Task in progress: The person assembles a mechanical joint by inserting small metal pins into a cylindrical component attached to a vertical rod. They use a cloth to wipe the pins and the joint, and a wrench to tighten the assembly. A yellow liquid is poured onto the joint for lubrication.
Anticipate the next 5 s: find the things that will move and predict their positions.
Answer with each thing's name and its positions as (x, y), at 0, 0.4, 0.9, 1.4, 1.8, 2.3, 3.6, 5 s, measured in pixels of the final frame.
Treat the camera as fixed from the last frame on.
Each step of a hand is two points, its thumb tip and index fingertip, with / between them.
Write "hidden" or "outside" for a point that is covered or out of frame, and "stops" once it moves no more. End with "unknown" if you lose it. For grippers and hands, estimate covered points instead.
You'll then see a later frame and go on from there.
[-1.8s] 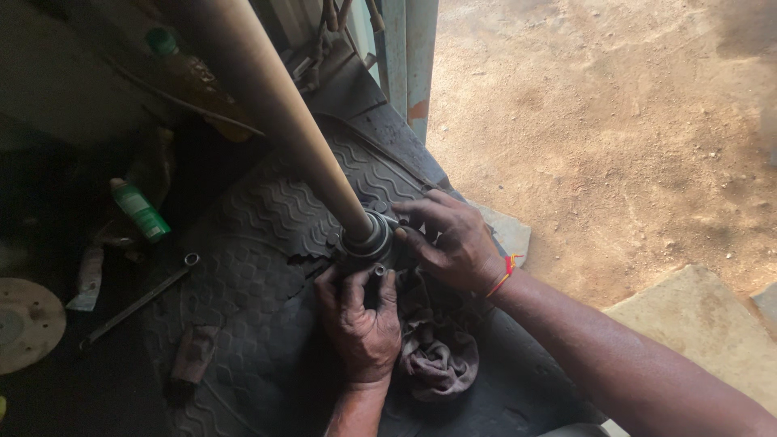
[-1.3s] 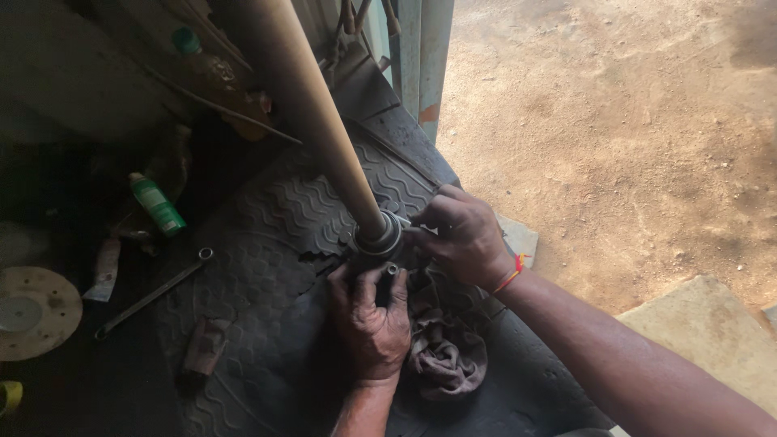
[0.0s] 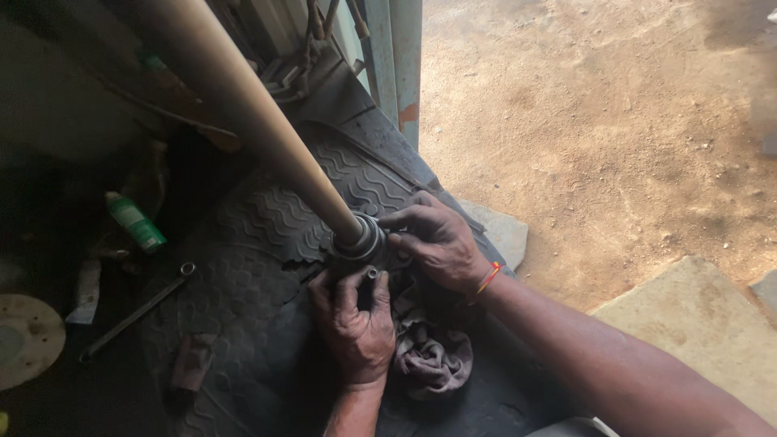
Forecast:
dirty grey cloth: (432, 359) (432, 359) (432, 359) (432, 359) (432, 359) (432, 359) (432, 359) (471, 322)
small metal pin: hidden hidden hidden hidden hidden hidden (340, 393) (402, 301)
left hand: (382, 277)/(367, 270) (385, 278)/(368, 269) (382, 277)/(367, 271) (383, 278)/(368, 269) (382, 277)/(367, 268) (383, 281)/(367, 271) (338, 405)/(328, 385) (392, 307)/(395, 286)
right hand: (391, 242)/(383, 225) (391, 244)/(385, 226) (384, 240)/(395, 225) (379, 242)/(395, 226) (384, 242)/(398, 224) (382, 245)/(410, 232) (392, 240)/(396, 217) (516, 308)/(496, 301)

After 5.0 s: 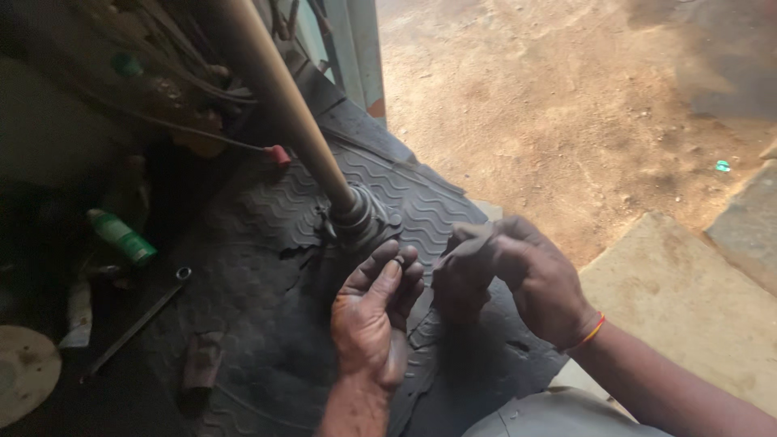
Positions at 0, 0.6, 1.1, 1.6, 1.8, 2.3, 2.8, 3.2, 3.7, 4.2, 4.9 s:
dirty grey cloth: (465, 267) (433, 269) (451, 239) (423, 279) (425, 278) (450, 268) (417, 269) (414, 262) (439, 260) (423, 268) (428, 268)
small metal pin: (399, 260) (408, 262) (415, 264) (392, 270) (404, 258) (430, 271) (426, 272) (422, 272) (417, 273) hidden hidden
left hand: (391, 266)/(391, 248) (416, 267)/(416, 254) (407, 273)/(399, 267) (390, 275)/(387, 262) (401, 264)/(402, 252) (427, 274)/(425, 266) (421, 278)/(422, 270) (428, 286)/(429, 280) (406, 274)/(408, 265) (438, 287)/(437, 280) (427, 274)/(429, 263)
right hand: (502, 248)/(484, 246) (443, 261)/(430, 254) (444, 214)/(428, 208) (452, 312)/(442, 258) (465, 297)/(461, 281) (484, 246)/(479, 259) (436, 291)/(423, 266) (436, 272)/(438, 269) (467, 238)/(455, 239) (434, 262)/(430, 257) (443, 270)/(435, 257)

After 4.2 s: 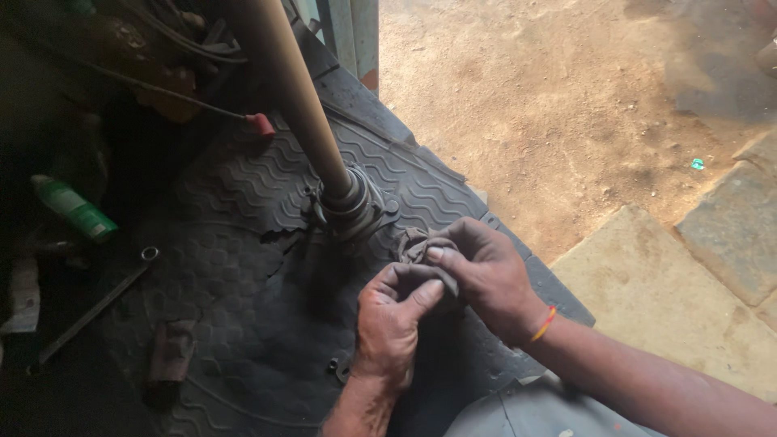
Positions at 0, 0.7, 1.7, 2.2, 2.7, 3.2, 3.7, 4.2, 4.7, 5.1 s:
dirty grey cloth: (427, 261) (435, 263) (393, 284) stops
hacksaw blade: hidden hidden (478, 281) (597, 276) (632, 167) (592, 174) (602, 182) (607, 176) (601, 171) (612, 156)
small metal pin: hidden hidden (442, 236) (448, 234) (481, 232) (490, 229) (486, 232) stops
left hand: (439, 281)/(438, 274) (428, 267)/(429, 255) (435, 240)/(436, 227) (442, 239)/(444, 225) (480, 235)/(468, 219) (489, 235)/(478, 225) (485, 239)/(472, 231) (486, 239)/(474, 230) (489, 240)/(473, 223) (479, 240)/(474, 212)
right hand: (435, 254)/(430, 248) (447, 264)/(438, 249) (519, 272)/(513, 258) (663, 290)/(664, 290) (533, 215)/(532, 216) (512, 211)/(511, 215) (517, 216)/(514, 217) (511, 216)/(509, 218) (511, 221)/(510, 215) (496, 225)/(499, 216)

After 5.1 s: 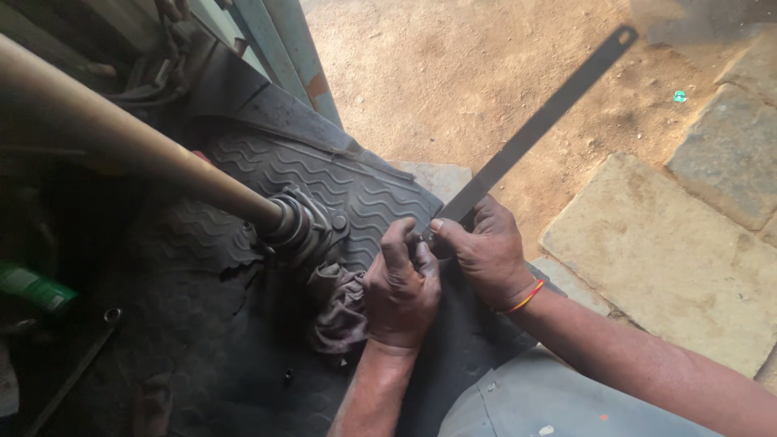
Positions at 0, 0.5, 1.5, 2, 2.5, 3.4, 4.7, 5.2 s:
hacksaw blade: (534, 129) (565, 118) (539, 113) (548, 109) (379, 262) (356, 297) stops
small metal pin: (421, 238) (420, 233) hidden hidden (324, 324) (369, 250) (293, 233) (299, 228)
left hand: (421, 243)/(405, 219) (421, 240)/(393, 193) (419, 240)/(397, 202) (414, 237)/(393, 206) (328, 332)/(313, 316) (292, 253)/(203, 235) (300, 256)/(221, 235) (304, 249)/(220, 229)
right hand: (436, 223)/(437, 213) (433, 222)/(431, 214) (429, 215)/(429, 208) (432, 217)/(435, 212) (382, 380)/(379, 358) (371, 257)/(371, 240) (298, 238)/(298, 222) (301, 236)/(305, 220)

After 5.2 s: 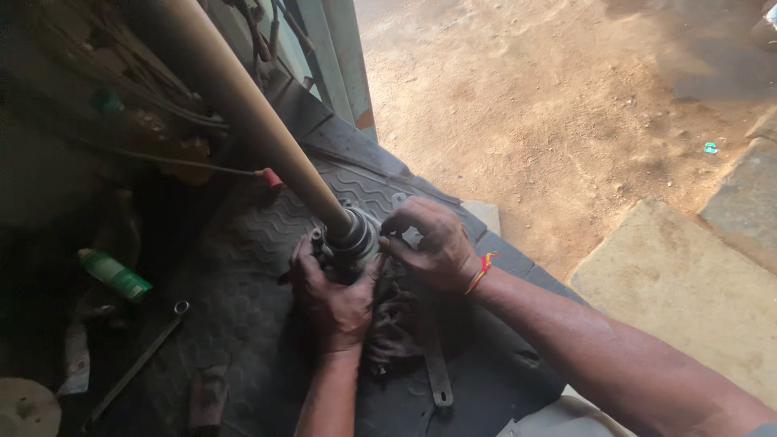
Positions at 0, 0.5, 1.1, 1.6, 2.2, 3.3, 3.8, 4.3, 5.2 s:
small metal pin: (384, 235) (382, 229) (379, 221) (388, 225) (383, 220) stops
right hand: (384, 242)/(390, 229) (391, 229)/(386, 217) (387, 229)/(378, 213) (389, 232)/(392, 218) (387, 227)/(380, 211) (391, 230)/(380, 211) (385, 230)/(387, 214) (381, 231)/(393, 211) (383, 229)/(394, 213)

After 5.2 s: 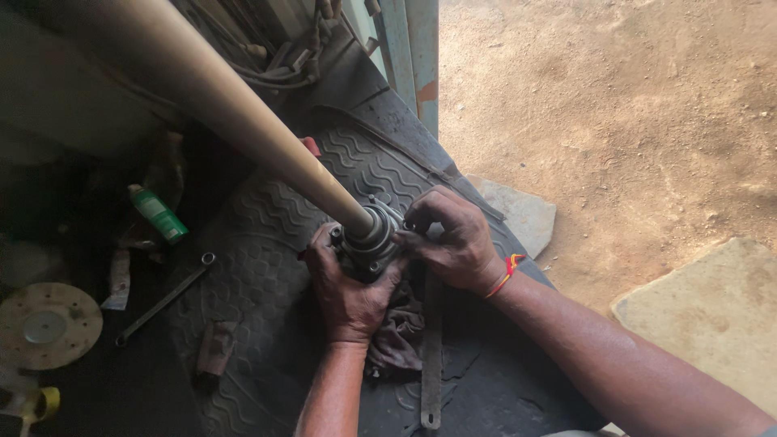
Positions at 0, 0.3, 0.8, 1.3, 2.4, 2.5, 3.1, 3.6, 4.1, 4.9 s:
right hand: (398, 238)/(414, 223) (402, 238)/(412, 224) (402, 239)/(403, 220) (400, 240)/(405, 224) (402, 237)/(409, 225) (401, 237)/(411, 224) (405, 237)/(397, 218) (408, 240)/(402, 217) (394, 234)/(413, 213) (393, 241)/(405, 219)

